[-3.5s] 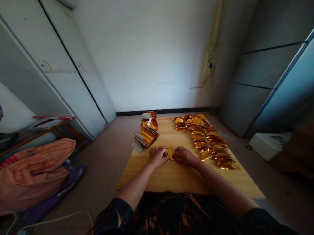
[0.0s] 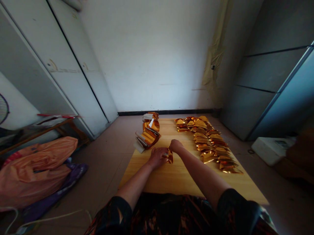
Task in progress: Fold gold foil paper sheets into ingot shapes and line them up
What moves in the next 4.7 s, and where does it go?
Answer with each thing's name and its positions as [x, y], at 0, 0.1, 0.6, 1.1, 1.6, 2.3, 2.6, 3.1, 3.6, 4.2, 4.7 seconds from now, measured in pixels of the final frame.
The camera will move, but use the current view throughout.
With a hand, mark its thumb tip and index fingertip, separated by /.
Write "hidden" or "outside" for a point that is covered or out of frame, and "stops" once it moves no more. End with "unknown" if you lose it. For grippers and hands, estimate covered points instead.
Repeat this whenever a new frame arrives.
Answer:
right hand: [169, 149]/[171, 146] [170, 150]/[170, 146] [172, 161]/[170, 162] [171, 159]/[170, 159] [170, 157]/[171, 156] [168, 158]/[170, 155] [171, 158]/[171, 156] [173, 158]/[172, 156] [174, 155]/[172, 154] [173, 159]/[170, 161] [173, 151]/[171, 151]

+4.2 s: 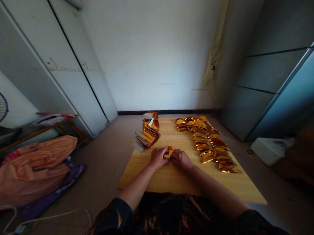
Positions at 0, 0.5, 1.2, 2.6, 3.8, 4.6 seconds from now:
left hand: [169, 159]/[169, 152] [169, 159]/[170, 155] [168, 159]/[170, 160] [164, 156]/[166, 157] [161, 156]/[164, 153] [162, 152]/[163, 152]
right hand: [172, 159]/[170, 160] [172, 151]/[171, 151] [172, 154]/[171, 154] [174, 156]/[174, 156] [175, 152]/[173, 152] [172, 150]/[174, 151]

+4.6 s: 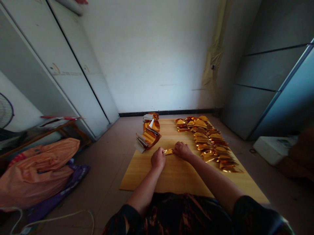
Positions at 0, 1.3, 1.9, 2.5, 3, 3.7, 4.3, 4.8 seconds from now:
right hand: [173, 150]/[175, 151] [174, 151]/[176, 150] [174, 150]/[175, 149] [173, 150]/[175, 149] [174, 150]/[177, 150] [174, 150]/[172, 153] [173, 149]/[172, 149] [167, 154]/[171, 148]

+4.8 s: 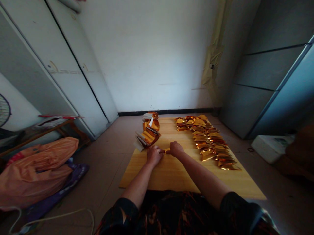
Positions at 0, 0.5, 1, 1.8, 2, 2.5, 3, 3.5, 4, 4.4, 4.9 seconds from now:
left hand: [163, 153]/[164, 151] [162, 151]/[166, 151] [163, 151]/[165, 151] [166, 155]/[166, 151] [165, 153]/[167, 151] [164, 150]/[166, 151] [163, 150]/[166, 150] [163, 150]/[166, 150] [163, 151]/[167, 151] [163, 151]/[166, 150] [164, 150]/[166, 145]
right hand: [166, 153]/[171, 146] [176, 151]/[173, 150] [168, 150]/[173, 147] [176, 151]/[174, 149] [175, 151]/[174, 150] [174, 149]/[174, 150] [173, 150]/[173, 151] [173, 149]/[173, 151] [175, 151]/[175, 153] [175, 149]/[172, 149] [175, 148]/[172, 149]

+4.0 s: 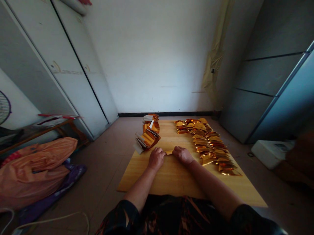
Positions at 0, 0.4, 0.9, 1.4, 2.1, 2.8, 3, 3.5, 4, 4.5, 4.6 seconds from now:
left hand: [163, 154]/[166, 154] [163, 154]/[165, 153] [163, 153]/[166, 148] [164, 154]/[165, 146] [164, 154]/[164, 148] [164, 154]/[165, 149] [164, 154]/[165, 148] [166, 154]/[165, 147] [166, 154]/[165, 150] stops

